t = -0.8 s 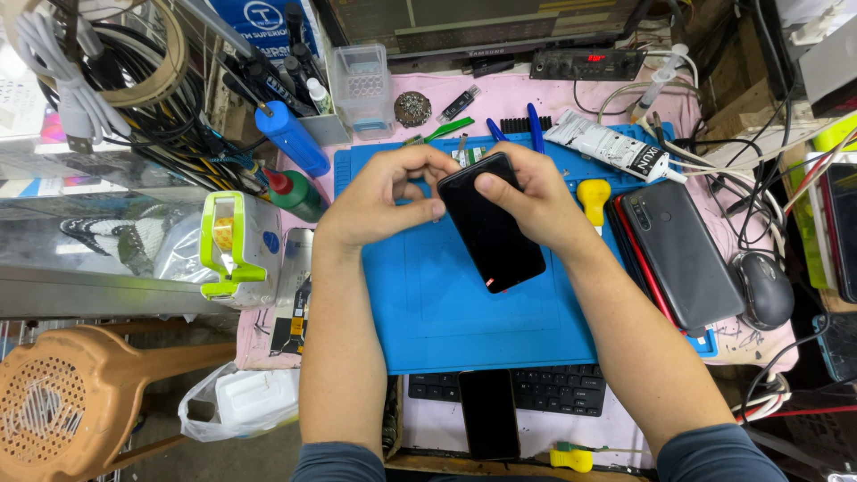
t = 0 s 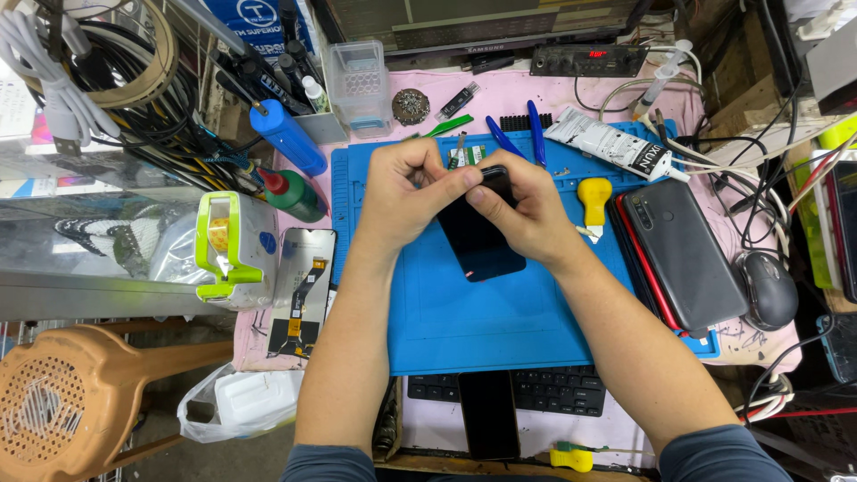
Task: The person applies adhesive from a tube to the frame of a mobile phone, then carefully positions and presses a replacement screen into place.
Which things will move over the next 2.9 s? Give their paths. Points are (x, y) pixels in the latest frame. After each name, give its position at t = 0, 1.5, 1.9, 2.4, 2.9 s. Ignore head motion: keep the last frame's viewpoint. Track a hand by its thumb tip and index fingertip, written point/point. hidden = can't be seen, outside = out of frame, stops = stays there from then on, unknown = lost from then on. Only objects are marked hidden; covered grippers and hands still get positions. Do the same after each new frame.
black smartphone with new screen: (479, 224) (450, 216) (438, 200) (448, 215) (449, 233)
left hand: (469, 177)/(437, 190) (465, 185)/(483, 139) (450, 162)/(462, 117) (458, 187)/(480, 148) (479, 207)/(495, 154)
right hand: (472, 192)/(474, 188) (524, 129)/(503, 164) (488, 165)/(470, 156) (482, 180)/(482, 194) (486, 161)/(489, 208)

